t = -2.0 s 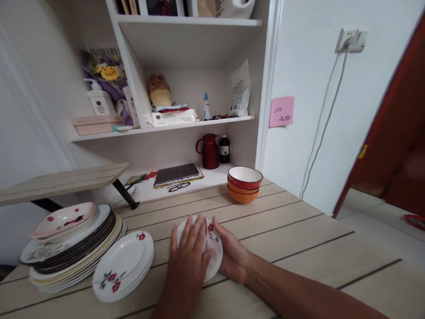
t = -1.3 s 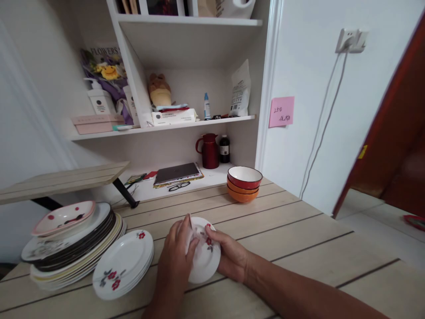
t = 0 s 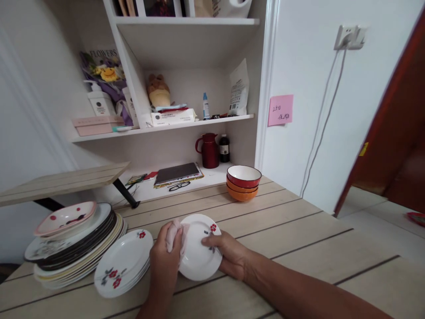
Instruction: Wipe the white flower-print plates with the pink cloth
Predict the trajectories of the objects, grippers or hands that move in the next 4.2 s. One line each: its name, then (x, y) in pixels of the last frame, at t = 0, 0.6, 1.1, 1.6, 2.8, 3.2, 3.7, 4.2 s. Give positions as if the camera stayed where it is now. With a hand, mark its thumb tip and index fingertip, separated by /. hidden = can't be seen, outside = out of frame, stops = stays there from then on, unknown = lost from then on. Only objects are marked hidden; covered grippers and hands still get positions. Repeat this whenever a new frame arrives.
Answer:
white flower-print plate: (199, 246) (199, 248) (200, 247) (200, 251) (196, 236) (200, 239) (200, 240) (197, 243)
pink cloth: (177, 237) (193, 236) (198, 239) (200, 240) (213, 253) (198, 233) (193, 236) (186, 236)
left hand: (180, 230)/(175, 224) (195, 237)/(188, 217) (198, 251)/(198, 219) (195, 244)/(206, 230) (208, 252)/(218, 237) (195, 241)/(197, 223) (196, 242)/(199, 234) (190, 236)/(193, 231)
right hand: (202, 245)/(192, 235) (204, 250)/(193, 233) (203, 243)/(194, 229) (208, 259)/(192, 234) (210, 218)/(193, 229) (210, 217)/(194, 223) (210, 216)/(194, 226) (208, 218)/(190, 229)

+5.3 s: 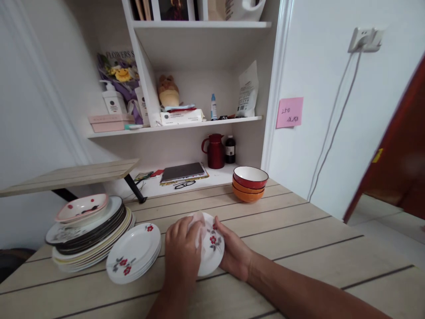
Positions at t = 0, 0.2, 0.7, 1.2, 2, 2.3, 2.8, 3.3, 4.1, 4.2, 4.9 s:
white flower-print plate: (204, 244) (203, 234) (204, 239) (204, 241) (206, 239) (205, 243) (209, 241) (203, 243) (208, 246) stops
pink cloth: (199, 229) (215, 241) (200, 232) (199, 231) (202, 236) (202, 240) (208, 244) (202, 246) (204, 247) (203, 236) (208, 232)
left hand: (200, 232)/(204, 226) (213, 241)/(217, 237) (203, 235)/(205, 229) (199, 233)/(202, 227) (205, 235)/(204, 227) (193, 229)/(196, 217) (197, 227)/(200, 221) (196, 231)/(204, 225) (194, 227)/(204, 219) (196, 226)/(208, 221) (192, 227)/(211, 223)
right hand: (214, 217)/(198, 227) (217, 215)/(201, 227) (215, 216)/(200, 226) (215, 217)/(198, 226) (216, 217)/(199, 224) (209, 225)/(198, 227) (215, 217)/(201, 225) (219, 220)/(218, 198) (215, 259)/(198, 246) (212, 250)/(197, 235) (218, 246)/(205, 237)

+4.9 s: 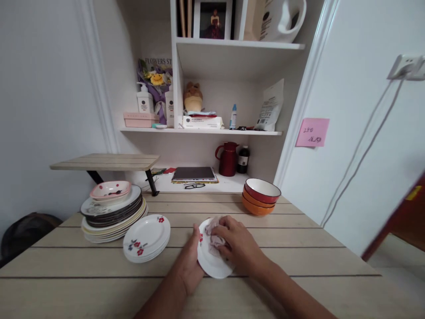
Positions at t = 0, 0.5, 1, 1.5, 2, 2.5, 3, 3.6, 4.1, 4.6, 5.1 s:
pink cloth: (215, 233) (210, 234) (211, 249) (223, 260) (222, 244) (215, 238) (210, 251) (211, 254) (217, 264) (228, 254) (219, 241)
right hand: (223, 248)/(212, 237) (216, 250)/(206, 241) (216, 262)/(206, 250) (226, 266)/(220, 257) (226, 251)/(219, 241) (219, 247)/(210, 234) (213, 258)/(203, 242) (212, 262)/(204, 245) (218, 272)/(211, 256) (225, 254)/(222, 240) (219, 247)/(214, 234)

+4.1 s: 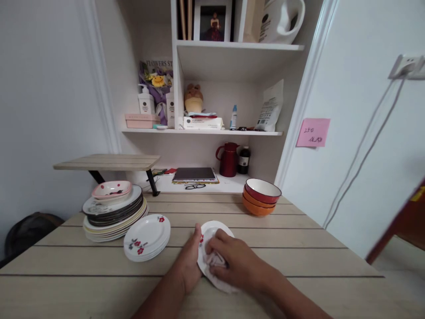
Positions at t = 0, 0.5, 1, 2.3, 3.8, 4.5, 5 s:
white flower-print plate: (216, 251) (217, 252) (218, 252) (219, 257) stops
pink cloth: (217, 263) (228, 253) (220, 241) (225, 251) (230, 272) (229, 273) (234, 265)
right hand: (218, 271)/(211, 255) (226, 254)/(222, 240) (220, 247)/(215, 233) (222, 251)/(219, 241) (227, 272)/(221, 258) (226, 277)/(220, 263) (229, 265)/(224, 252)

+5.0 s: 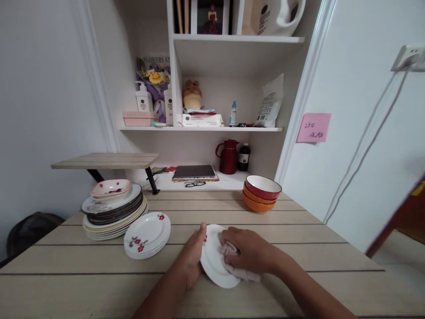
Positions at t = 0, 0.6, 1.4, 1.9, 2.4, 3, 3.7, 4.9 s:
white flower-print plate: (220, 256) (219, 256) (217, 256) (218, 257) (218, 256) (215, 251) (212, 245) (213, 244)
pink cloth: (234, 261) (232, 267) (214, 254) (224, 269) (234, 269) (230, 259) (229, 264) (218, 250)
right hand: (229, 261)/(224, 248) (229, 262)/(223, 250) (217, 261)/(209, 247) (224, 272)/(216, 260) (229, 266)/(224, 257) (226, 256)/(222, 249) (224, 259)/(222, 253) (214, 244)/(205, 225)

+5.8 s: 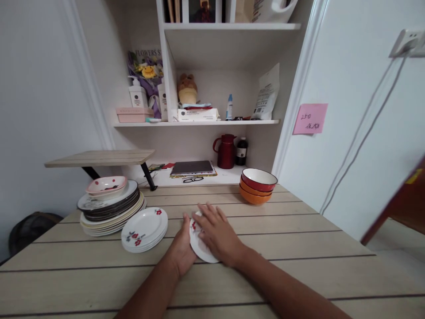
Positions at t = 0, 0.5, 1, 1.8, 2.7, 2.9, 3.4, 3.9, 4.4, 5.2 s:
white flower-print plate: (208, 237) (208, 236) (210, 238) (209, 236) (207, 237) (209, 238) (209, 238) (207, 236) (206, 235) (216, 212)
pink cloth: (205, 236) (202, 240) (207, 237) (214, 233) (206, 234) (216, 235) (215, 233) (215, 230) (230, 234) (238, 230)
left hand: (192, 214)/(209, 215) (191, 215)/(209, 216) (190, 214)/(209, 217) (190, 212)/(210, 214) (192, 213)/(209, 216) (194, 213)/(211, 216) (194, 212)/(210, 215) (197, 214)/(206, 214) (198, 217)/(204, 215) (207, 223)/(206, 212)
right hand: (204, 237)/(194, 216) (203, 241)/(193, 218) (200, 249)/(189, 224) (214, 229)/(207, 212) (207, 238)/(194, 221) (217, 231)/(209, 214) (215, 229)/(208, 212) (215, 229)/(206, 212) (217, 228)/(213, 216) (227, 215)/(229, 212)

